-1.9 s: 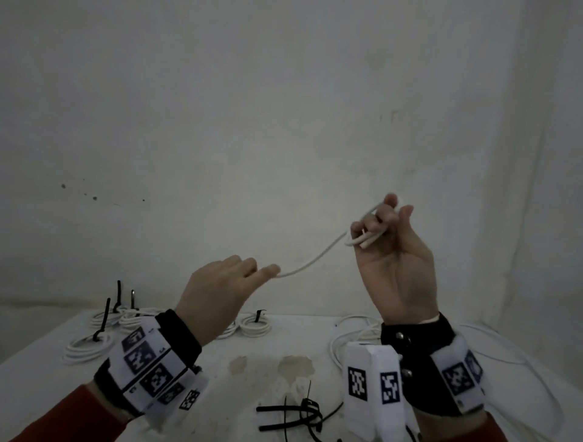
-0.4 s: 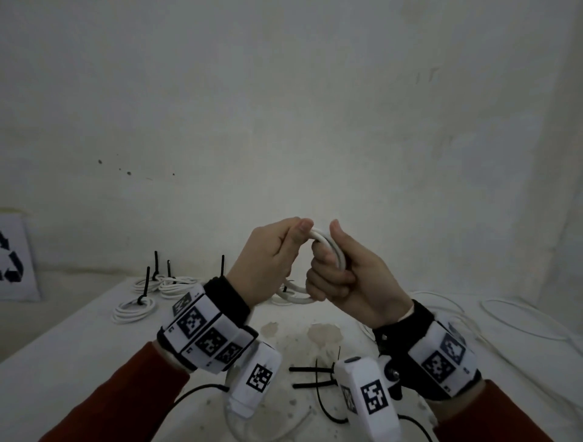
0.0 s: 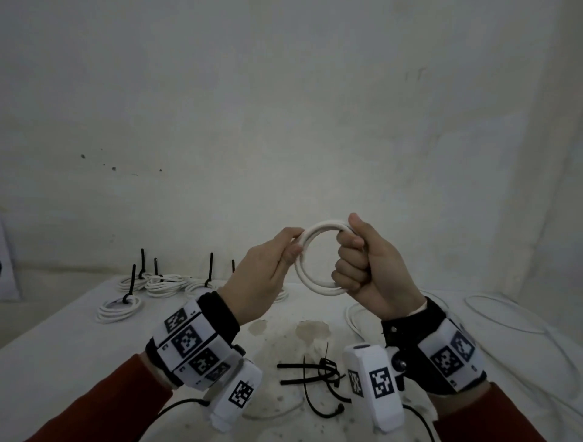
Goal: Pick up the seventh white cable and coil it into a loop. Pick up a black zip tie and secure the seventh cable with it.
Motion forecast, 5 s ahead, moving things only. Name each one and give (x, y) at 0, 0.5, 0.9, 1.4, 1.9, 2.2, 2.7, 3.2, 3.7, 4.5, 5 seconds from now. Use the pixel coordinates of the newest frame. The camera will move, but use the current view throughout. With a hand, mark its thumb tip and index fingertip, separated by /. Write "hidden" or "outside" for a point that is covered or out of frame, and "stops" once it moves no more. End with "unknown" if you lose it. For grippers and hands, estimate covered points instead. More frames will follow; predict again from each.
white cable: (324, 257) (396, 226) (392, 235) (341, 277) (329, 286) (320, 262) (300, 264) (303, 285) (285, 330) (260, 317) (289, 305)
black zip tie: (310, 401) (310, 401) (310, 401) (310, 401) (310, 401) (310, 401) (310, 401) (310, 401) (310, 401) (329, 395) (298, 338)
left hand: (301, 242)/(309, 237) (255, 284)/(275, 264) (291, 301)/(299, 298) (256, 260)/(264, 271) (278, 268)/(293, 270) (283, 242)/(310, 252) (277, 231)/(285, 253) (284, 251)/(296, 276) (267, 294)/(273, 318) (246, 289)/(254, 306) (274, 271)/(280, 294)
right hand: (354, 213)/(361, 246) (445, 204)/(438, 200) (371, 224)/(364, 235) (321, 288)/(339, 303) (346, 242)/(349, 297) (352, 225)/(338, 264) (328, 230)/(302, 260) (326, 254)/(310, 268) (323, 326)/(322, 330) (346, 382)/(347, 386) (323, 328)/(319, 331)

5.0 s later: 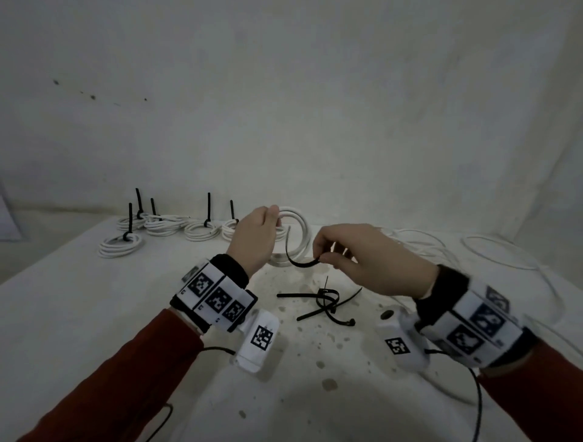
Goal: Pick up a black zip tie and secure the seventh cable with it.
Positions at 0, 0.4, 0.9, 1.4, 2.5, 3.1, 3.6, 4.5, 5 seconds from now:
white cable: (289, 236) (298, 244) (314, 240) (322, 236) (321, 227) (314, 232) (283, 193) (270, 207) (256, 219)
black zip tie: (297, 262) (298, 215) (321, 207) (330, 209) (316, 206) (313, 203) (302, 184) (279, 194) (261, 198)
left hand: (273, 203)/(279, 225) (289, 210)/(299, 233) (322, 223)/(310, 243) (319, 218)/(323, 241) (315, 213)/(310, 235) (314, 216)/(294, 235) (302, 202)/(298, 202) (273, 199)/(276, 210) (255, 193)/(257, 210)
right hand: (323, 256)/(319, 258) (321, 222)/(315, 217) (322, 210)/(317, 205) (334, 210)/(335, 198) (330, 204)/(320, 202) (324, 209)/(351, 188) (319, 199)/(306, 226) (279, 234)/(281, 252) (274, 221)/(273, 217)

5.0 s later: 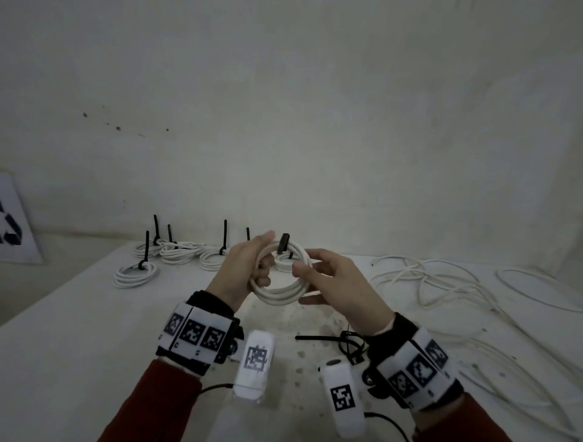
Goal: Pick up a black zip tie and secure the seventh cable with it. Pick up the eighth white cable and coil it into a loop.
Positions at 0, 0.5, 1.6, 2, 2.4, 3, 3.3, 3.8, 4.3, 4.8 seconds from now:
white cable: (279, 272) (281, 257) (181, 271) (179, 279) stops
black zip tie: (283, 243) (289, 233) (185, 255) stops
white cable: (442, 292) (442, 292) (442, 292) (442, 292) (512, 346) (478, 189) (445, 166) (396, 251) (421, 209) (371, 168)
left hand: (274, 230)/(277, 249) (260, 249)/(263, 248) (175, 260)/(166, 258) (301, 253)/(305, 255) (406, 298)/(411, 290) (404, 199)/(401, 215) (383, 209)/(388, 225) (303, 165)/(314, 181) (247, 227)/(253, 253) (341, 183)/(344, 161)
right hand: (295, 262)/(294, 256) (298, 254)/(300, 251) (213, 266)/(215, 265) (370, 296)/(374, 292) (423, 330)/(430, 337) (484, 183)/(483, 207) (511, 161)/(487, 165) (427, 322)/(430, 310) (473, 187)/(471, 194) (382, 154)/(377, 153)

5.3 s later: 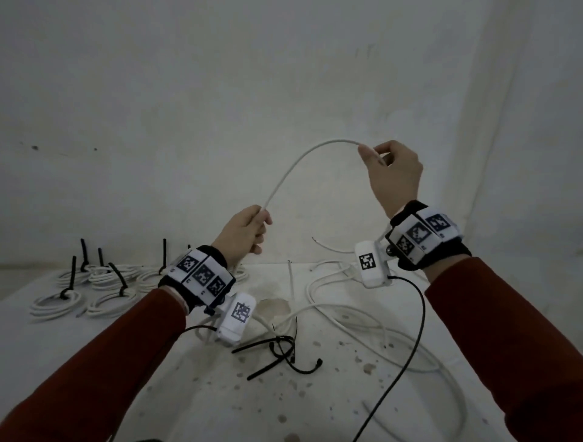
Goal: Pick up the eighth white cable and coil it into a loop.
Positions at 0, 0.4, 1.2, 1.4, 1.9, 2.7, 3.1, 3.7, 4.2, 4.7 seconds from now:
white cable: (305, 155) (259, 148) (259, 163) (250, 193) (256, 164) (336, 216) (306, 219) (336, 170) (345, 180) (307, 197)
left hand: (263, 210)/(268, 224) (162, 152)/(176, 160) (220, 189)/(231, 176) (242, 199)/(230, 158) (204, 163)/(206, 184) (280, 233)/(278, 236) (277, 218)/(275, 218) (262, 169)/(272, 178) (278, 230)/(274, 231) (264, 219)/(263, 216)
right hand: (362, 145)/(370, 158) (352, 220)/(360, 242) (313, 171)/(299, 187) (308, 178)/(286, 192) (336, 201)/(340, 226) (348, 160)/(341, 160) (308, 229)/(307, 247) (380, 156)/(371, 187) (422, 123)/(419, 112) (297, 210)/(296, 217)

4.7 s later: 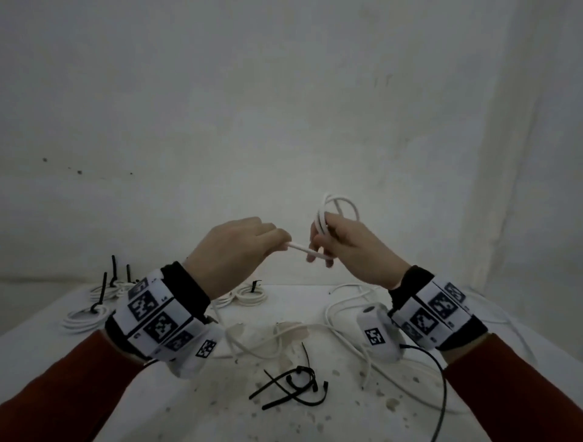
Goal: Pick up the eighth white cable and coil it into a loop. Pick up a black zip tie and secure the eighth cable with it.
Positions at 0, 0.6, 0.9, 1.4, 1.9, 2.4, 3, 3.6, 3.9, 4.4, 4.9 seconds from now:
white cable: (328, 223) (297, 234) (284, 231) (341, 194) (380, 210) (321, 247) (300, 266) (287, 291) (252, 320) (241, 319) (249, 312)
left hand: (287, 245)/(285, 242) (286, 201)/(286, 230) (275, 193)/(274, 220) (276, 228)/(277, 247) (275, 272)/(276, 265) (268, 254)/(273, 252) (273, 239)/(293, 246) (257, 264)/(277, 286) (230, 293)/(242, 308) (216, 301)/(219, 306) (226, 293)/(228, 301)
right hand: (318, 235)/(317, 243) (321, 203)/(331, 243) (309, 211)/(293, 232) (370, 176)/(373, 203) (440, 177)/(437, 175) (307, 255)/(308, 273) (315, 230)/(324, 288) (309, 268)/(310, 304) (291, 335)/(290, 342) (331, 400)/(320, 379) (325, 390)/(320, 387)

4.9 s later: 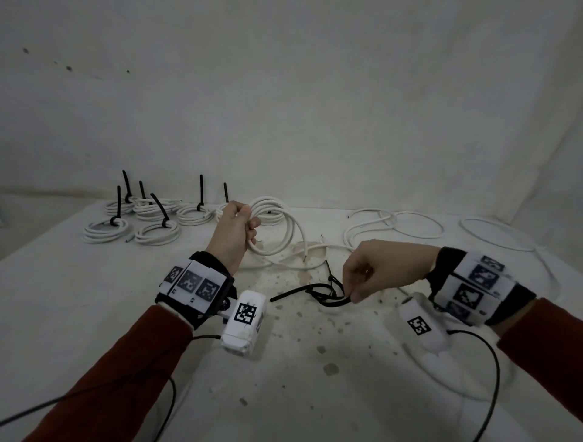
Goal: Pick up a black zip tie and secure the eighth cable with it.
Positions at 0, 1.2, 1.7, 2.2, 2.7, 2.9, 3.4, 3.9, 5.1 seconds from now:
white cable: (271, 226) (304, 230) (321, 242) (315, 244) (307, 236) (307, 237) (305, 235) (304, 234) (283, 209)
black zip tie: (332, 303) (292, 185) (321, 193) (329, 195) (316, 192) (315, 191) (313, 187) (309, 188) (299, 176)
left hand: (246, 207)/(249, 214) (287, 194)/(293, 215) (322, 203)/(317, 224) (330, 230)/(321, 231) (308, 198)/(308, 221) (310, 193)/(312, 219) (305, 194)/(307, 223) (307, 195)/(294, 222) (301, 190)/(289, 184)
right hand: (349, 300)/(345, 297) (312, 203)/(307, 193) (338, 185)/(337, 184) (329, 195)/(331, 184) (325, 194)/(328, 192) (324, 194)/(324, 194) (322, 192)/(323, 186) (322, 191)/(316, 183) (311, 186)/(298, 215)

